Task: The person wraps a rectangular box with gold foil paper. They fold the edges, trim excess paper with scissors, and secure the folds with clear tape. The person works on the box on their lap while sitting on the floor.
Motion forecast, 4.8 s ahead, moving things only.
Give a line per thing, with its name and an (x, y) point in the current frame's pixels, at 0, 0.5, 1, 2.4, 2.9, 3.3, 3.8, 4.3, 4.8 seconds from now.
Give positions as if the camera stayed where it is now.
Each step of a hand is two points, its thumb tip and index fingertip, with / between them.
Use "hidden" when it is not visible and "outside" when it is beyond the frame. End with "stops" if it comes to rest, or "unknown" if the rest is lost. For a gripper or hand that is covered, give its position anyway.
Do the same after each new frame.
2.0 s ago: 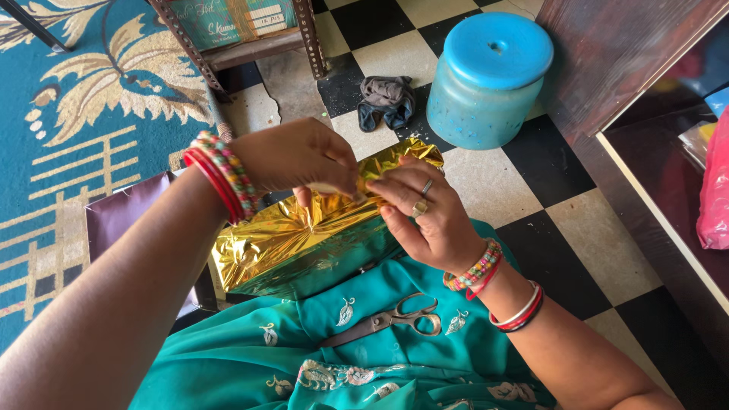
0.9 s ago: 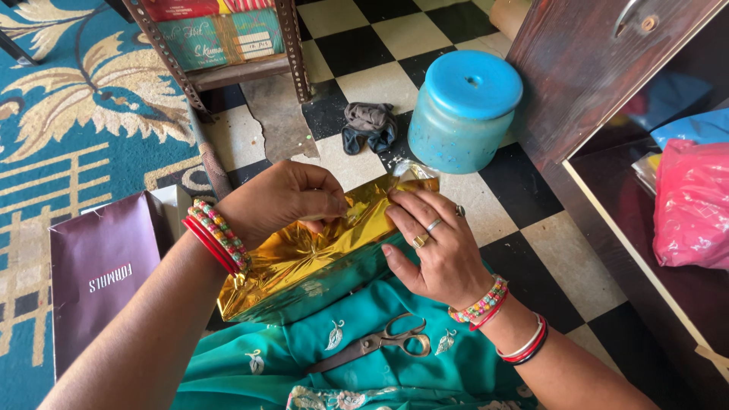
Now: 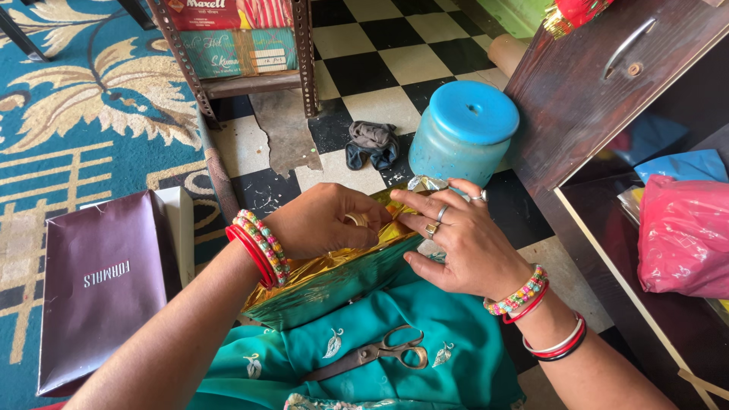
box wrapped in gold foil: (339, 262) (341, 261) (339, 252) (343, 248) (343, 247) (341, 251) (335, 255) stops
small roll of clear tape: (355, 219) (353, 221) (333, 220) (354, 222) (353, 220) (352, 218) (350, 217) stops
left hand: (373, 243)/(379, 234) (369, 247)/(368, 241) (365, 213)/(369, 214) (384, 222)/(381, 225) (379, 227)/(374, 227) (376, 231)/(373, 227) (371, 234)/(367, 229) (365, 225)/(361, 215) (371, 227)/(367, 216)
right hand: (408, 261)/(404, 226) (412, 256)/(407, 223) (400, 258)/(395, 220) (400, 248)/(393, 224) (399, 247)/(393, 225) (398, 246)/(390, 227) (401, 252)/(388, 235) stops

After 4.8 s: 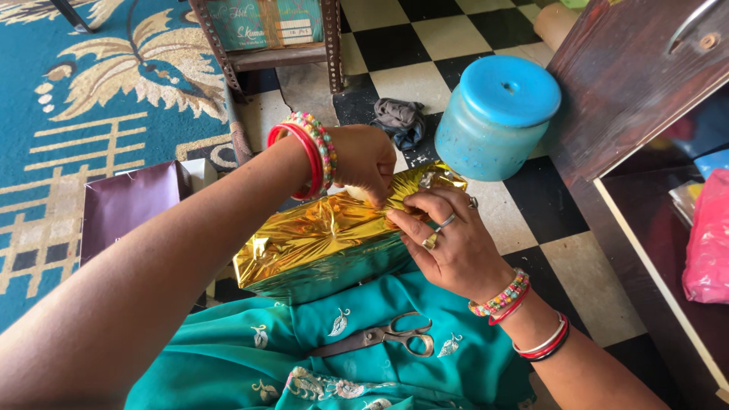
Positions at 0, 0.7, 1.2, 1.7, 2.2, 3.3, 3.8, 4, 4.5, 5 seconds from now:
metal scissors: (376, 336) (376, 336) (376, 336) (376, 336) (376, 336) (375, 332) (391, 347) (448, 324) (482, 242) (501, 203)
small roll of clear tape: (358, 191) (354, 185) (354, 181) (344, 180) (345, 188) hidden hidden hidden hidden hidden
left hand: (379, 208)/(375, 196) (377, 204)/(374, 192) (375, 204)/(379, 197) (366, 196)/(379, 196) (379, 202)/(379, 198) (372, 197)/(379, 184) (374, 204)/(378, 200) (376, 206)/(378, 202) (375, 199)/(376, 195) (376, 191)/(375, 190)
right hand: (408, 239)/(391, 211) (411, 234)/(388, 215) (410, 230)/(391, 212) (419, 238)/(393, 216) (411, 236)/(394, 216) (414, 342)/(407, 337) (439, 353)/(426, 342) (509, 330)/(489, 315) (539, 270)/(521, 251) (548, 249)/(544, 218)

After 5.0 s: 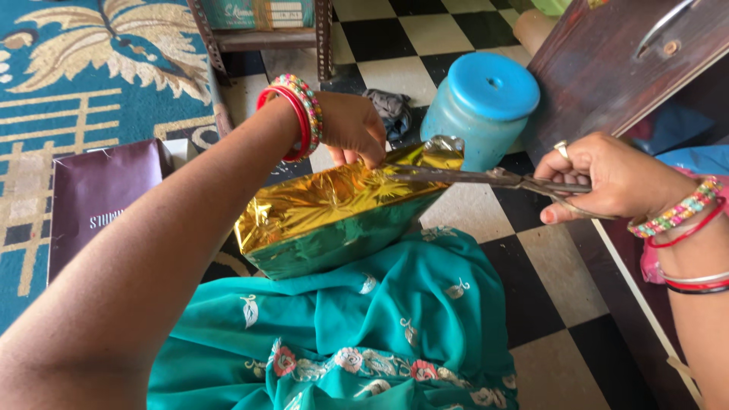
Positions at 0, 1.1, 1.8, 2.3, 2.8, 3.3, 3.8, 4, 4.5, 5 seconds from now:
box wrapped in gold foil: (345, 211) (341, 207) (345, 217) (357, 226) (357, 226) (358, 231) (362, 226) (364, 225) (364, 223) (369, 216)
metal scissors: (496, 179) (466, 166) (461, 176) (454, 184) (398, 342) (388, 346) stops
small roll of clear tape: hidden hidden hidden hidden hidden hidden (397, 160) (399, 161) (407, 156) (430, 174)
left hand: (378, 164)/(375, 166) (376, 161)/(376, 160) (379, 170)/(381, 173) (376, 162)/(377, 162) (401, 180)/(402, 178) (414, 190)/(413, 191) (414, 188)/(412, 190) (415, 189)/(414, 191) (423, 183)/(419, 179) (440, 197)/(443, 188)
right hand: (536, 222)/(532, 196) (502, 200)/(501, 171) (490, 202)/(494, 181) (488, 218)/(489, 198) (456, 350)/(446, 326) (484, 186)/(489, 144) (458, 182)/(455, 176) (463, 185)/(464, 182) (459, 192)/(459, 183) (473, 181)/(473, 158)

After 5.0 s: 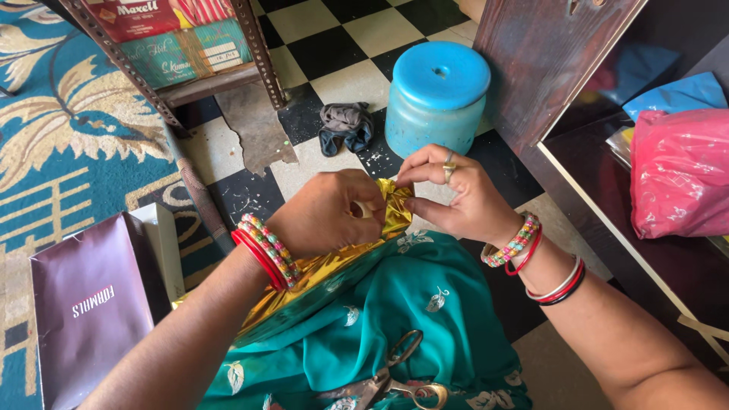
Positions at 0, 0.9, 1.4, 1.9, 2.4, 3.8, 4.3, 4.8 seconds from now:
box wrapped in gold foil: (313, 264) (304, 268) (301, 262) (297, 262) (300, 261) (294, 262) (300, 259) (300, 259)
small roll of clear tape: (360, 210) (367, 211) (355, 198) (351, 197) (355, 197) (340, 181) hidden hidden
left hand: (375, 232)/(378, 219) (380, 233)/(388, 220) (367, 220)/(374, 209) (365, 220)/(371, 210) (365, 223)/(373, 209) (360, 202)/(369, 200) (351, 176)/(357, 177) (349, 182)/(355, 182)
right hand: (406, 205)/(397, 184) (405, 194)/(409, 157) (389, 203)/(395, 168) (397, 182)/(393, 174) (388, 171)/(391, 154) (377, 189)/(373, 183) (395, 178)/(395, 169) (377, 186)/(386, 159)

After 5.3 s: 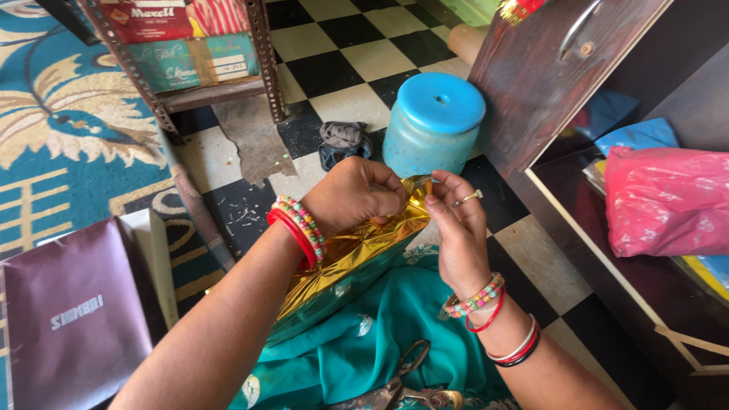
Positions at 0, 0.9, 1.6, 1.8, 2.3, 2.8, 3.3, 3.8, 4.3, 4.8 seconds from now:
small roll of clear tape: hidden (378, 197) (380, 205) (381, 207) (385, 210) (382, 206) (375, 201) stops
left hand: (399, 206)/(403, 204) (399, 214)/(403, 209) (395, 223)/(399, 210) (397, 226)/(401, 211) (402, 231)/(403, 215) (397, 228)/(403, 216) (393, 220)/(402, 211) (390, 194)/(396, 191) (388, 212)/(391, 203) (383, 217)/(390, 206)
right hand: (431, 198)/(432, 173) (411, 201)/(423, 166) (412, 202)/(418, 169) (416, 202)/(419, 172) (408, 214)/(424, 173) (402, 211)/(419, 176) (409, 212)/(417, 182) (409, 212)/(415, 177) (413, 212)/(412, 184) (397, 239)/(401, 207)

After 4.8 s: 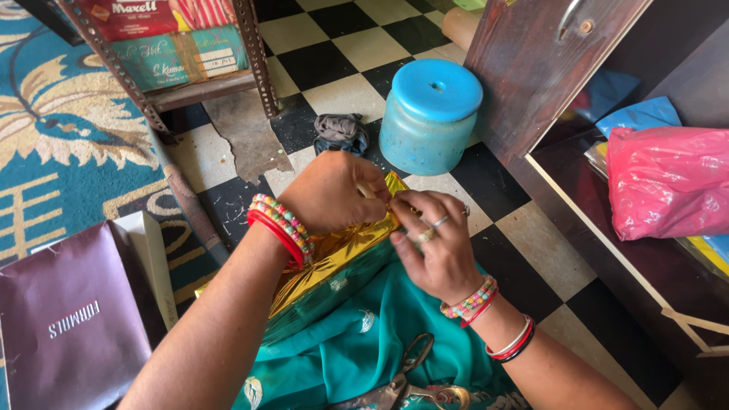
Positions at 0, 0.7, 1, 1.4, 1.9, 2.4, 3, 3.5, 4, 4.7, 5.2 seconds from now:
box wrapped in gold foil: (319, 260) (329, 257) (338, 259) (332, 267) (333, 267) (337, 266) (338, 272) (333, 267) stops
left hand: (377, 212)/(384, 200) (373, 188)/(379, 187) (380, 185)/(382, 190) (393, 206)/(385, 208) (393, 190)/(390, 198) (398, 206)/(388, 211) (404, 193)/(384, 203) (401, 201)/(384, 210) stops
right hand: (392, 233)/(395, 200) (386, 241)/(395, 202) (391, 239)/(397, 201) (395, 231)/(398, 198) (396, 224)/(396, 205) (396, 214)/(396, 204) (397, 208)/(397, 210) (403, 209)/(401, 213) (401, 212)/(399, 214) (395, 205)/(397, 210) (403, 207)/(401, 210)

